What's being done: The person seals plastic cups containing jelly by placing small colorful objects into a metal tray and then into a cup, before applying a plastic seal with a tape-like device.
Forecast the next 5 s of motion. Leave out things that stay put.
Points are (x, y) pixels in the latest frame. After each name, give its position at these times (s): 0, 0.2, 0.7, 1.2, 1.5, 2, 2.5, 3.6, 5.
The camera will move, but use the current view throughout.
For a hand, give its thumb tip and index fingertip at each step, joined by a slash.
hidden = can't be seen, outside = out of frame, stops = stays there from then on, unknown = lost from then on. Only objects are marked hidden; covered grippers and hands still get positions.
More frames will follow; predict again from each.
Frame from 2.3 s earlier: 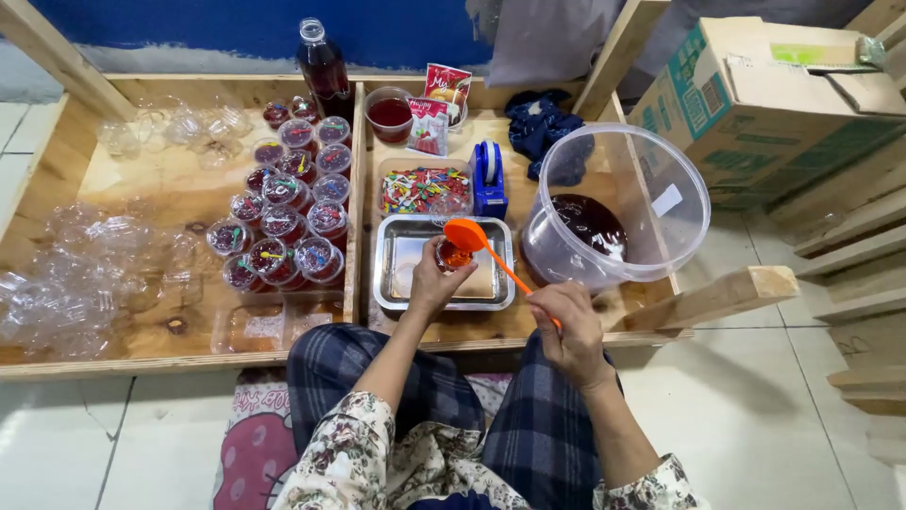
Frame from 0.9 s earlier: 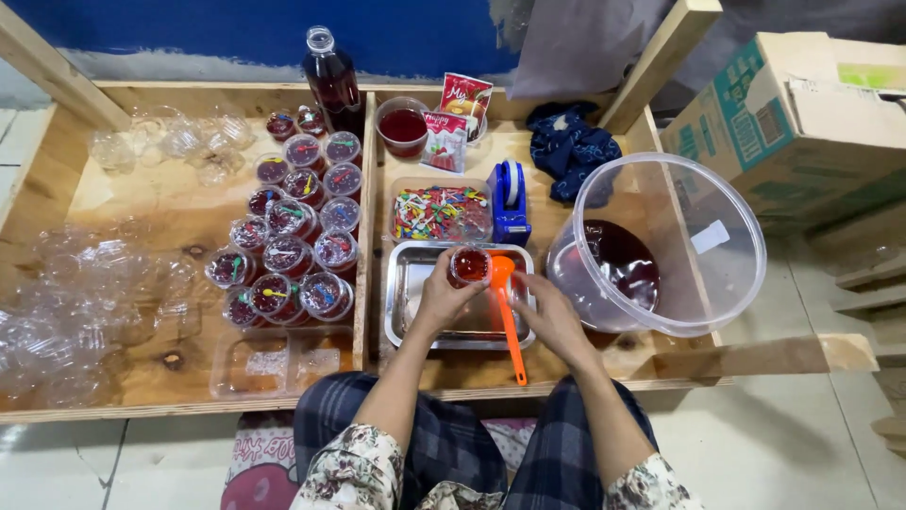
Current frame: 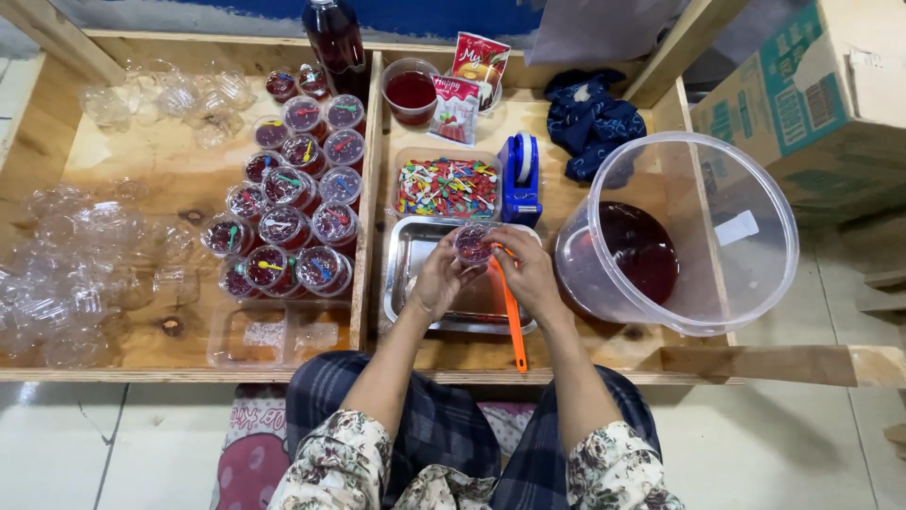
small lidded cup of red jelly: (474, 245) (468, 244) (480, 259) (484, 265) (481, 265) (477, 259) (486, 266) (492, 260) (486, 257)
left hand: (456, 249)/(466, 227) (465, 239)/(460, 228) (480, 254)/(475, 235) (488, 259)/(482, 239) (487, 259)/(481, 238) (470, 250)/(459, 240) (488, 258)/(484, 241) (488, 255)/(476, 242) (482, 255)/(478, 248)

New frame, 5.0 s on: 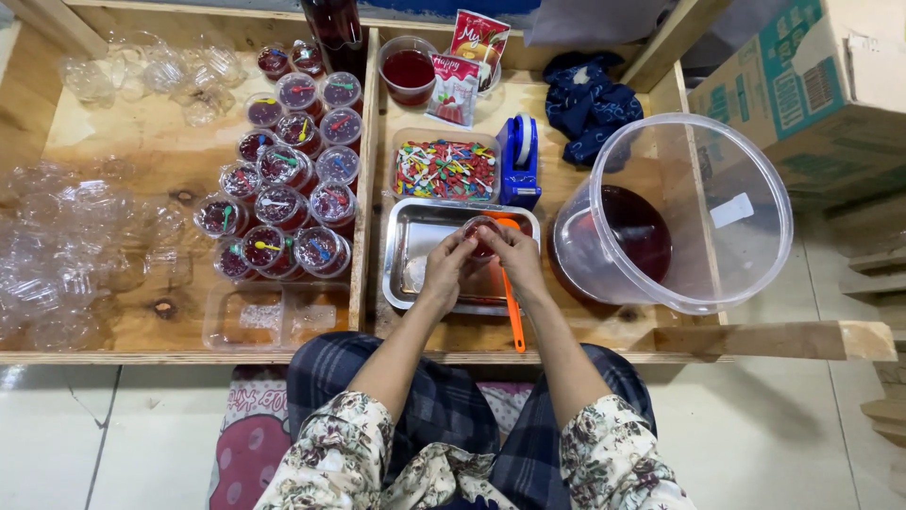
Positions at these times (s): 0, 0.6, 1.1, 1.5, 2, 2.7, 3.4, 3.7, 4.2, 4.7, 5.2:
small lidded cup of red jelly: (481, 239) (481, 243) (495, 254) (486, 241) (486, 249) (489, 257) (484, 249) (488, 256) (485, 256) (474, 247) (483, 254)
left hand: (477, 237)/(473, 230) (477, 234)/(475, 236) (496, 249)/(488, 237) (484, 241)/(475, 232) (483, 246)/(474, 238) (487, 248)/(483, 245) (496, 263)/(480, 246) (493, 249)/(484, 244) (488, 249)/(482, 242) (473, 239)/(465, 232) (478, 244)/(472, 233)

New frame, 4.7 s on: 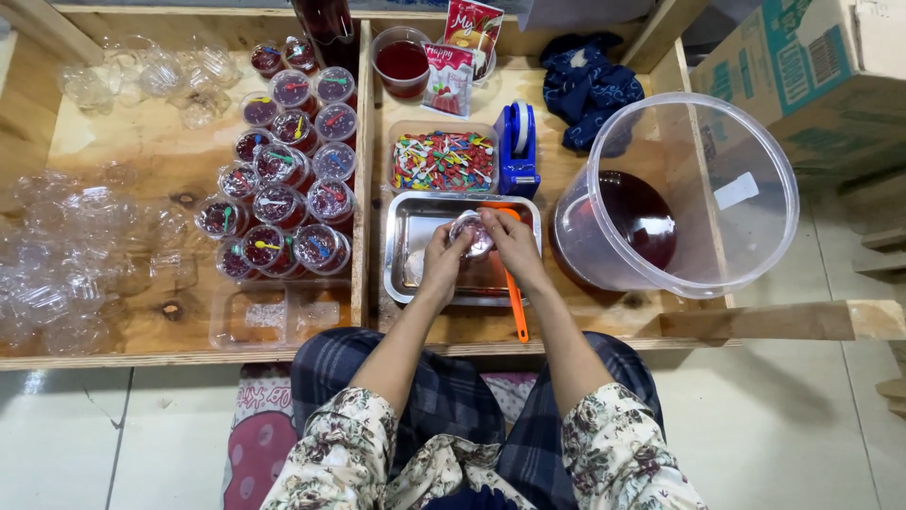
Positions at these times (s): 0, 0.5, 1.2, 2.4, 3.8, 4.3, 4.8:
small lidded cup of red jelly: (473, 235) (482, 242) (480, 244) (474, 238) (438, 224) stops
left hand: (472, 227)/(464, 221) (477, 232)/(471, 221) (478, 233)/(475, 226) (469, 230)/(463, 218) (435, 226)/(423, 217) stops
right hand: (480, 213)/(475, 216) (474, 221)/(475, 217) (476, 220)/(476, 219) (477, 224)/(477, 223) (477, 199)/(461, 184) (486, 187)/(476, 170) (473, 202)/(475, 194)

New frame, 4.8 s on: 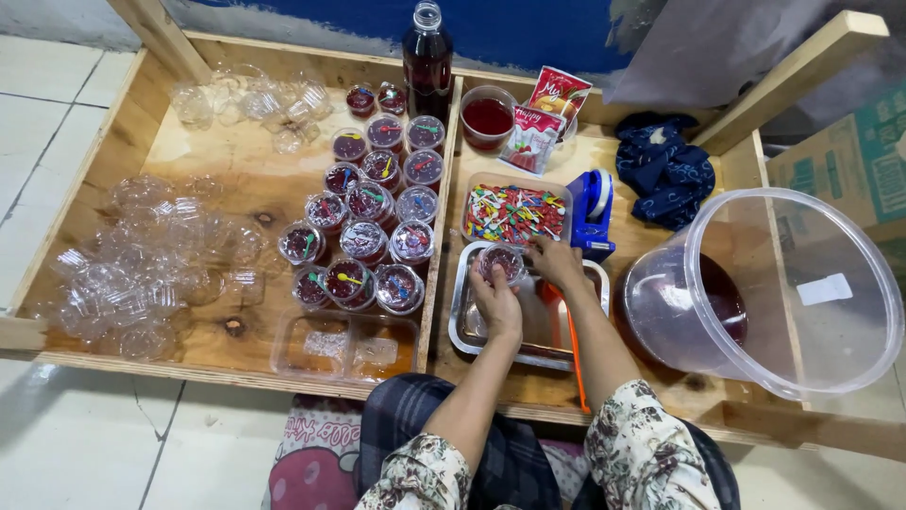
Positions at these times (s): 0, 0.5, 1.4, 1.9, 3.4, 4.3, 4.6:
small lidded cup of red jelly: (500, 265) (499, 264) (486, 258) (470, 234) (418, 200) stops
tiny yellow plastic spoon: hidden hidden (495, 252) (482, 232) hidden hidden hidden
left hand: (496, 266)/(482, 256) (496, 264)/(483, 256) (480, 260)/(464, 252) (486, 249)/(445, 245) (323, 279)/(307, 265) (295, 299)/(285, 299) (299, 305)/(292, 307)
right hand: (529, 250)/(530, 243) (538, 239)/(526, 229) (505, 247)/(500, 234) (487, 223)/(487, 219) (360, 257)/(353, 241) (294, 321)/(282, 311) (303, 315)/(293, 301)

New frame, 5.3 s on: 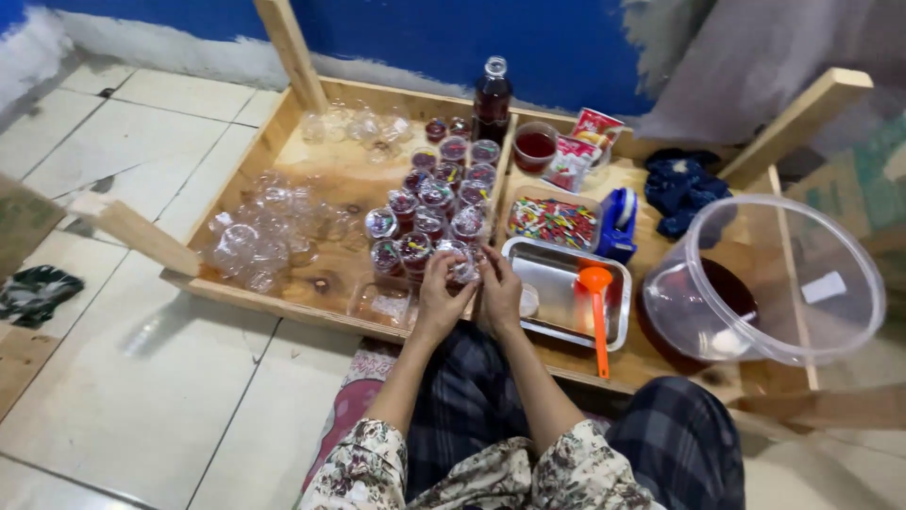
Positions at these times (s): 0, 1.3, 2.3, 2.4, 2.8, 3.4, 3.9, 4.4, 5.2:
orange plastic ladle: (597, 313) (660, 266) (715, 325) (720, 329) (709, 277) (680, 291) (710, 282) hidden hidden
empty clear cup with hinged lid: (462, 269) (555, 293) (548, 296) (548, 295) (554, 299) (559, 297) (561, 300) stops
left hand: (478, 286)/(465, 261) (552, 299)/(544, 280) (544, 301)/(540, 282) (544, 301)/(540, 283) (549, 304)/(545, 285) (555, 303)/(551, 285) stops
right hand: (482, 261)/(482, 245) (663, 325)/(671, 294) (716, 332)/(719, 331) (737, 325)/(735, 326) (731, 298)/(725, 296) (688, 292)/(685, 294) (738, 281)/(736, 288) (679, 291)/(683, 298) (688, 311)/(692, 314)

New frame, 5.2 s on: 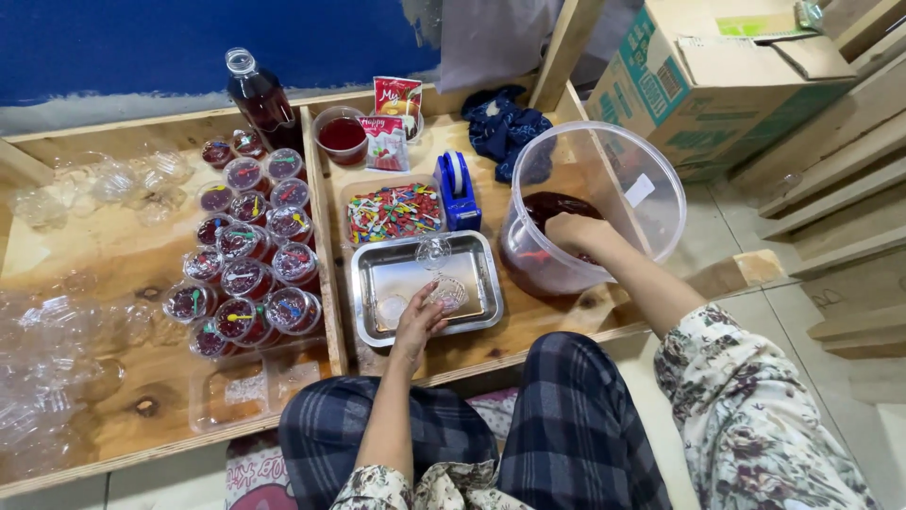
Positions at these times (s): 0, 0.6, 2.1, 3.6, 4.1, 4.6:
orange plastic ladle: hidden (557, 221) (521, 244) (555, 233) (559, 224) (567, 216)
right hand: (556, 252)/(560, 251) (582, 222)/(582, 224) (555, 241)/(554, 238) (575, 237)/(575, 237) (563, 224)/(560, 217) (574, 201)/(574, 200)

